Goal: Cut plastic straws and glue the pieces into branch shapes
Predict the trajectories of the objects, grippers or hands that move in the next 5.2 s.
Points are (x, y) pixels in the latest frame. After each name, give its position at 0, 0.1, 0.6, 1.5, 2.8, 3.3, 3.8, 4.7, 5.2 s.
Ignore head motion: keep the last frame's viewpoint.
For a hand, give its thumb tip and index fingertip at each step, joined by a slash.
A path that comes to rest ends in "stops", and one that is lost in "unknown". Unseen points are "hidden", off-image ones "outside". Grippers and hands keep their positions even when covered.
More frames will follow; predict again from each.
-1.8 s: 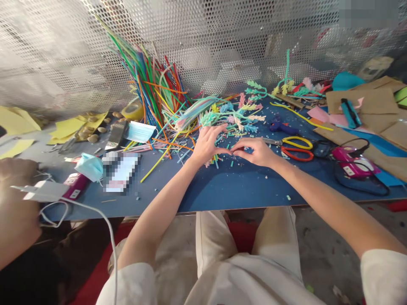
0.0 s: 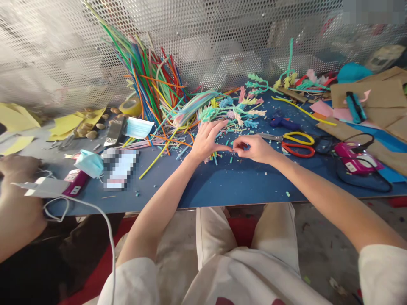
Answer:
tiny cut straw piece: (233, 149) (233, 149) (233, 142) (233, 129) (236, 134) stops
left hand: (231, 153)/(226, 122) (230, 153)/(225, 122) (222, 133)/(222, 132) (233, 133)/(231, 136) unknown
right hand: (237, 150)/(235, 151) (238, 150)/(236, 151) (255, 133)/(256, 134) (238, 133)/(235, 133) (241, 134)/(240, 137) (237, 137)/(237, 137) (241, 135)/(240, 137) (240, 136)/(236, 136) (240, 136)/(235, 137)

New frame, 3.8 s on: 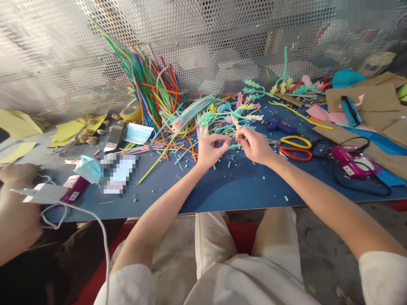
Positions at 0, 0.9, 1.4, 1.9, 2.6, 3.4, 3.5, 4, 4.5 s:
tiny cut straw piece: (233, 139) (233, 138) (233, 138) (241, 132) (241, 130) (242, 132) (241, 132) (238, 134) (234, 135)
left hand: (231, 141)/(231, 142) (233, 141)/(233, 141) (233, 142)/(233, 142) (241, 145)/(246, 136) (239, 145)/(243, 134) (240, 145)/(243, 136) (238, 144)/(239, 138) (227, 140)/(227, 141) (232, 139)/(230, 140)
right hand: (239, 140)/(237, 142) (237, 141)/(233, 141) (237, 141)/(233, 141) (245, 134)/(242, 136) (244, 132)/(241, 133) (244, 131)/(241, 133) (245, 129)/(242, 131) (237, 141)/(237, 140) (237, 138)/(236, 138)

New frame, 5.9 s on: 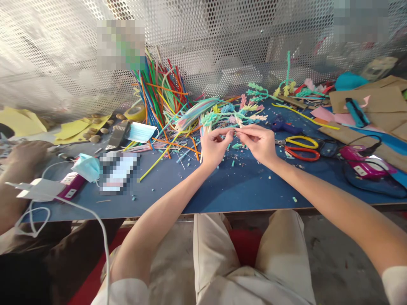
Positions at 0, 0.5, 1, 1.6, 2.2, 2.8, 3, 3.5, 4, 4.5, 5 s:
right hand: (238, 135)/(233, 133) (238, 136)/(231, 131) (240, 134)/(238, 134) (240, 134)/(239, 135) (240, 134)/(240, 135) (241, 135)/(242, 137) (242, 135)/(242, 137) (242, 135)/(243, 137) (240, 134)/(241, 136) (242, 135)/(243, 138) (241, 137)/(244, 138)

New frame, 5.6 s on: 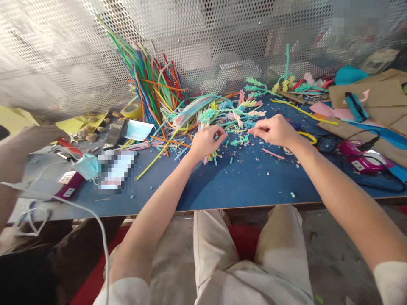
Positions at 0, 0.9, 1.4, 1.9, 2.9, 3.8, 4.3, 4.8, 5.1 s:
dark blue hot glue gun: (280, 122) (281, 121) (286, 94) (277, 106) (260, 130) (260, 131) (276, 109) (287, 125) (287, 125)
mint green straw branch: (239, 141) (238, 129) (238, 128) (238, 130) (242, 139) (242, 140) (232, 127) stops
short teal straw piece: (231, 160) (231, 160) (231, 160) (231, 160) (231, 160) (231, 160) (231, 160) (231, 160) (233, 151)
left hand: (224, 135)/(224, 137) (223, 129)/(224, 130) (224, 130)/(224, 130) (226, 132)/(227, 133) (229, 138)/(231, 138) (230, 138)/(231, 138) (219, 127)/(220, 129) stops
right hand: (249, 132)/(251, 132) (282, 127)/(288, 120) (277, 104)/(284, 112) unknown

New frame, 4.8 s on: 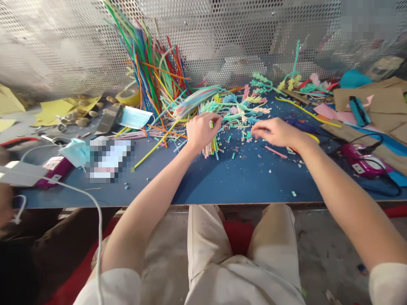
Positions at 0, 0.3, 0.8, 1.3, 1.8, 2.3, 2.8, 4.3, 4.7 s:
mint green straw branch: (234, 121) (235, 121) (236, 124) (239, 129) stops
short teal straw piece: (233, 155) (236, 146) (241, 128) (242, 128) hidden hidden hidden hidden hidden
left hand: (219, 120)/(221, 122) (221, 121)/(223, 122) (225, 126)/(226, 127) (230, 130)/(232, 131) (231, 130)/(232, 130) (235, 131)/(234, 127) (235, 132)/(234, 130) (232, 129)/(231, 125) (233, 130)/(232, 129)
right hand: (255, 133)/(252, 136) (232, 158)/(232, 158) (244, 129)/(242, 132) (242, 129)/(243, 121) (242, 132)/(243, 122) (241, 131)/(244, 122) (240, 130)/(241, 126) (242, 129)/(246, 124) (243, 128)/(246, 125)

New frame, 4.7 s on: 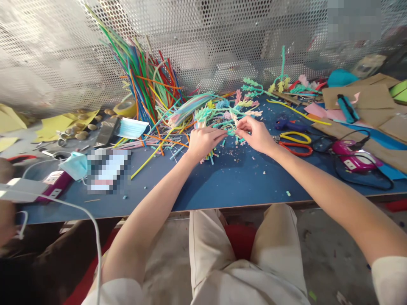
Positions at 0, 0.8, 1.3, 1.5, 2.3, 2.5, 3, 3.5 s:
left hand: (226, 135)/(225, 133) (226, 135)/(226, 135) (227, 137)/(227, 137) (225, 135)/(225, 134) (219, 126)/(224, 121) (220, 128)/(224, 124) (219, 130)/(223, 130) (219, 125)/(218, 128)
right hand: (235, 132)/(238, 130) (233, 133)/(233, 136) (238, 131)/(233, 131) (240, 129)/(236, 122) (242, 133)/(225, 124) (241, 132)/(224, 127) (238, 137)/(224, 131) (242, 133)/(230, 119)

